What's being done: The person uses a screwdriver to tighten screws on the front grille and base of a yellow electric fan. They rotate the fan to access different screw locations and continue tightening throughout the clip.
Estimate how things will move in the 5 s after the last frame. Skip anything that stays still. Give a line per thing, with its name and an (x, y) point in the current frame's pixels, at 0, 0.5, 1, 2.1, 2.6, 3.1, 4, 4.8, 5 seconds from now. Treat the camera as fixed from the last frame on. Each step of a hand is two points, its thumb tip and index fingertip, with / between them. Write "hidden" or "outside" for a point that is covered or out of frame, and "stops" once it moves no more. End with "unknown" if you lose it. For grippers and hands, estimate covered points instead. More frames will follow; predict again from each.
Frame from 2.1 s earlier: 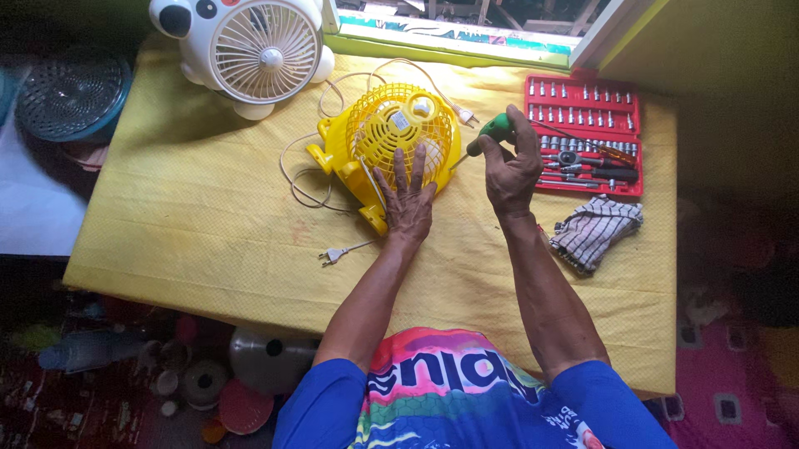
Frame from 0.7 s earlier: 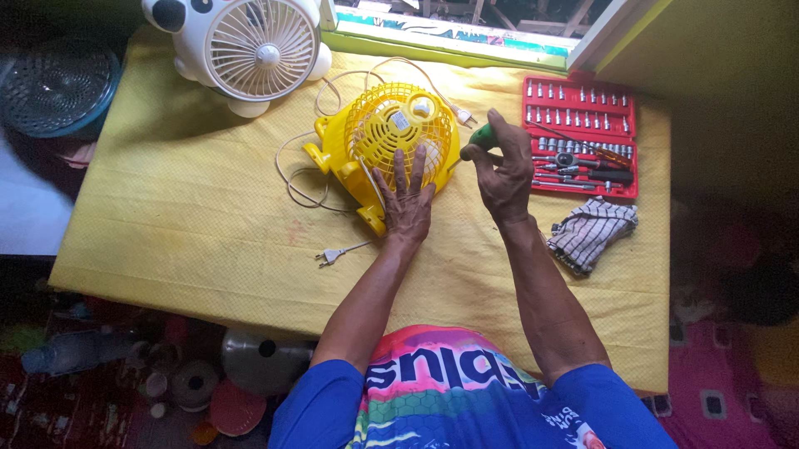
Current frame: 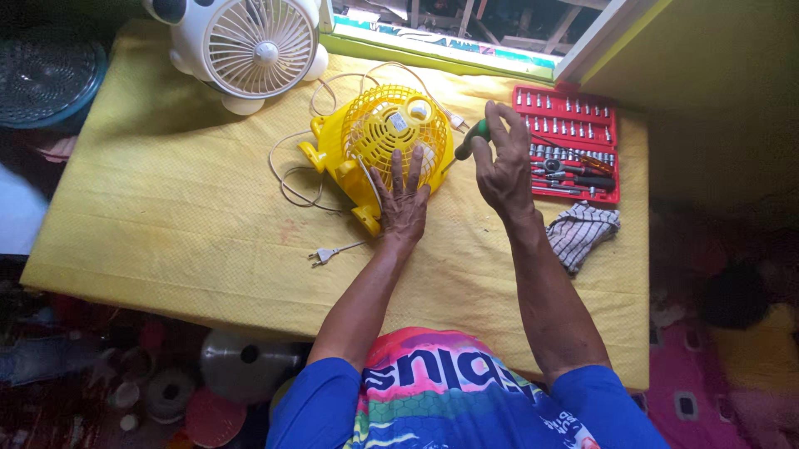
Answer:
left hand: (423, 191)/(426, 190) (422, 189)/(436, 174) (416, 185)/(429, 153) (415, 187)/(429, 153) (416, 188)/(428, 155) (443, 171)/(429, 122) (432, 181)/(423, 112) stops
right hand: (477, 138)/(490, 105) (469, 142)/(476, 112) (479, 143)/(484, 108) (468, 143)/(481, 107) (466, 139)/(477, 114) (478, 143)/(483, 109) (466, 138)/(470, 108) (469, 142)/(479, 101) (465, 141)/(477, 110)

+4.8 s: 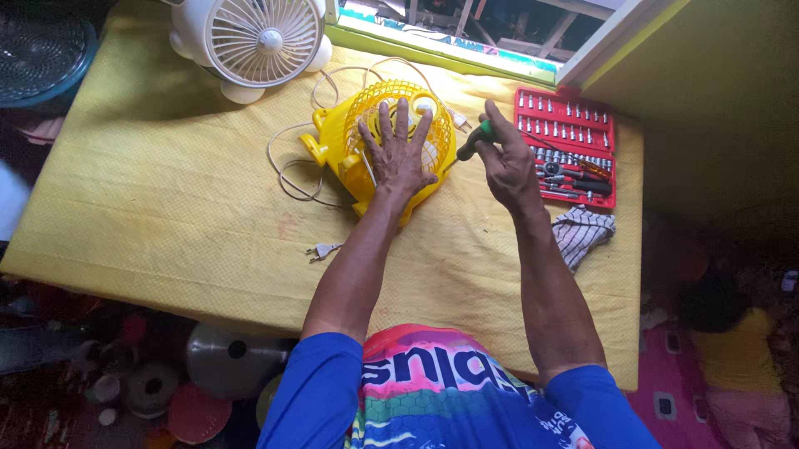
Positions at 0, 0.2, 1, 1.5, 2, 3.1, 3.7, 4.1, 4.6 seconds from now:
right hand: (476, 142)/(488, 101) (472, 141)/(485, 110) (471, 130)/(487, 109) (472, 145)/(483, 109) (468, 136)/(486, 104) (473, 147)/(489, 101) (466, 139)/(485, 106) (468, 136)/(472, 112) (473, 139)/(493, 106)

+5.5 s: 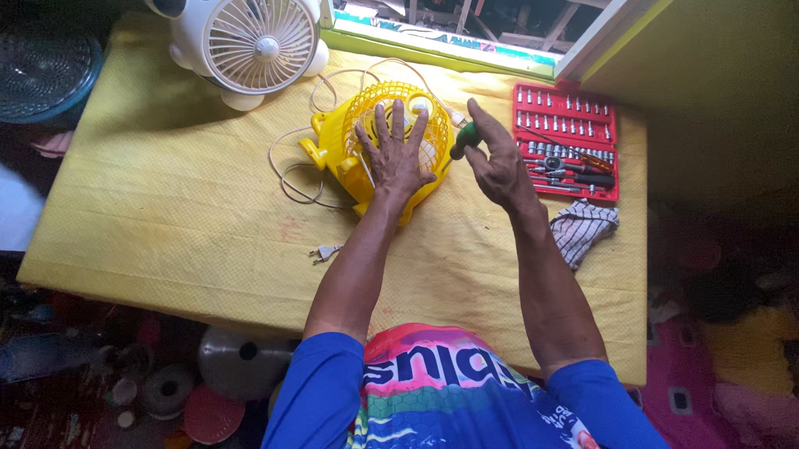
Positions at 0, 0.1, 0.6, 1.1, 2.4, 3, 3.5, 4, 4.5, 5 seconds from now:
green and black handled screwdriver: (462, 145) (463, 144) (468, 140) (467, 141) (465, 144) (462, 146) (466, 140) (478, 184) (457, 226) (448, 223)
left hand: (434, 181)/(425, 111) (434, 180)/(424, 111) (433, 180)/(424, 111) (433, 181)/(423, 111) (433, 181)/(423, 111) (433, 181)/(422, 112) (431, 180)/(422, 112) (434, 178)/(419, 116) (374, 175)/(341, 143) (352, 189)/(325, 169)
right hand: (467, 148)/(473, 102) (465, 142)/(471, 102) (459, 145)/(476, 112) (456, 135)/(471, 111) (462, 143)/(470, 102) (465, 151)/(477, 107) (456, 141)/(476, 119) (486, 159)/(501, 131) (458, 200)/(473, 181) (455, 209)/(468, 187)

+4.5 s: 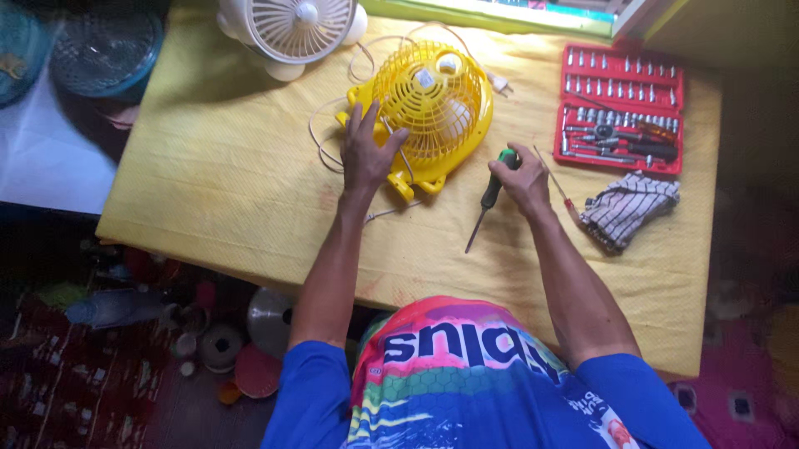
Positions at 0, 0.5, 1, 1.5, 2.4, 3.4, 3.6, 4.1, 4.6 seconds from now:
left hand: (405, 133)/(373, 100) (384, 149)/(359, 129) (398, 182)/(388, 168) (410, 187)/(406, 174) (398, 138)/(380, 127) (423, 162)/(412, 122) (434, 170)/(417, 129) (505, 199)/(511, 186) (503, 209)/(505, 184)
right hand: (493, 164)/(512, 144) (490, 174)/(507, 151) (432, 181)/(434, 166) (447, 170)/(448, 171) (459, 171)/(458, 167) (495, 176)/(496, 166) (507, 175)/(510, 163) (547, 188)/(546, 182) (524, 195)/(523, 194)

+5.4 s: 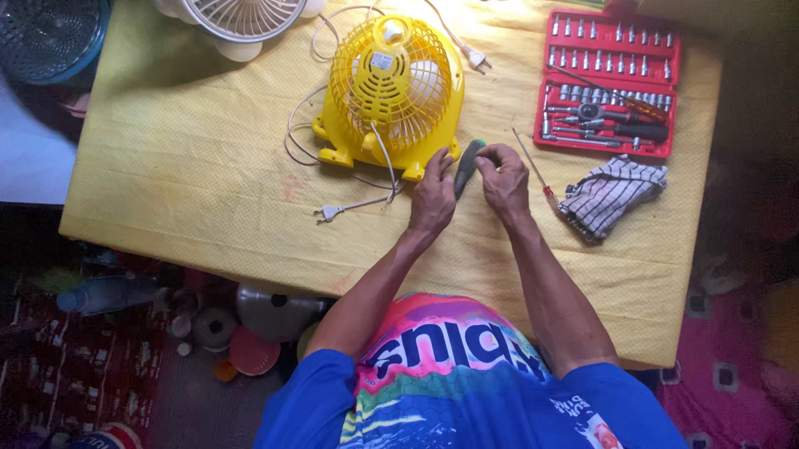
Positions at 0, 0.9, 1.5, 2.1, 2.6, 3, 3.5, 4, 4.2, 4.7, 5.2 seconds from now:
left hand: (448, 175)/(444, 148) (434, 170)/(437, 138) (435, 177)/(437, 141) (437, 181)/(438, 142) (435, 182)/(437, 144) (435, 171)/(431, 137) (434, 172)/(431, 136) (435, 177)/(434, 141) stops
right hand: (481, 157)/(481, 154) (459, 140)/(459, 131) (455, 153)/(456, 144) (454, 151)/(455, 143) (468, 143)/(473, 135) (450, 146)/(455, 143) (450, 150)/(452, 144) (451, 149)/(452, 144) (448, 149)/(451, 148) (453, 148)/(455, 146) (452, 144)/(453, 145)

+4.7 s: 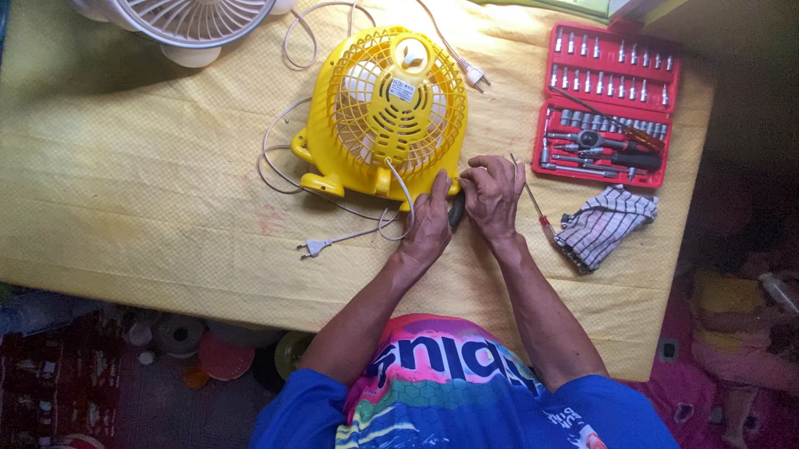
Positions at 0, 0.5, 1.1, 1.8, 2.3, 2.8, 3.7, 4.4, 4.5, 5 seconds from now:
yellow electric fan: (387, 114) (387, 114) (387, 114) (386, 109) (393, 103) (393, 95) (394, 89) stops
green and black handled screwdriver: (457, 210) (457, 210) (457, 210) (457, 210) (475, 211) (532, 194) (546, 187) stops
left hand: (444, 205)/(439, 171) (442, 210)/(441, 172) (444, 209)/(441, 171) (441, 204)/(442, 168) (449, 181)/(460, 167) (447, 175)/(462, 156) (461, 165)/(461, 155) stops
right hand: (463, 181)/(464, 179) (462, 178)/(464, 179) (457, 179)/(461, 178) (478, 171)/(491, 158) (491, 172)/(495, 156) (563, 158)/(586, 138) (556, 152)/(599, 126) stops

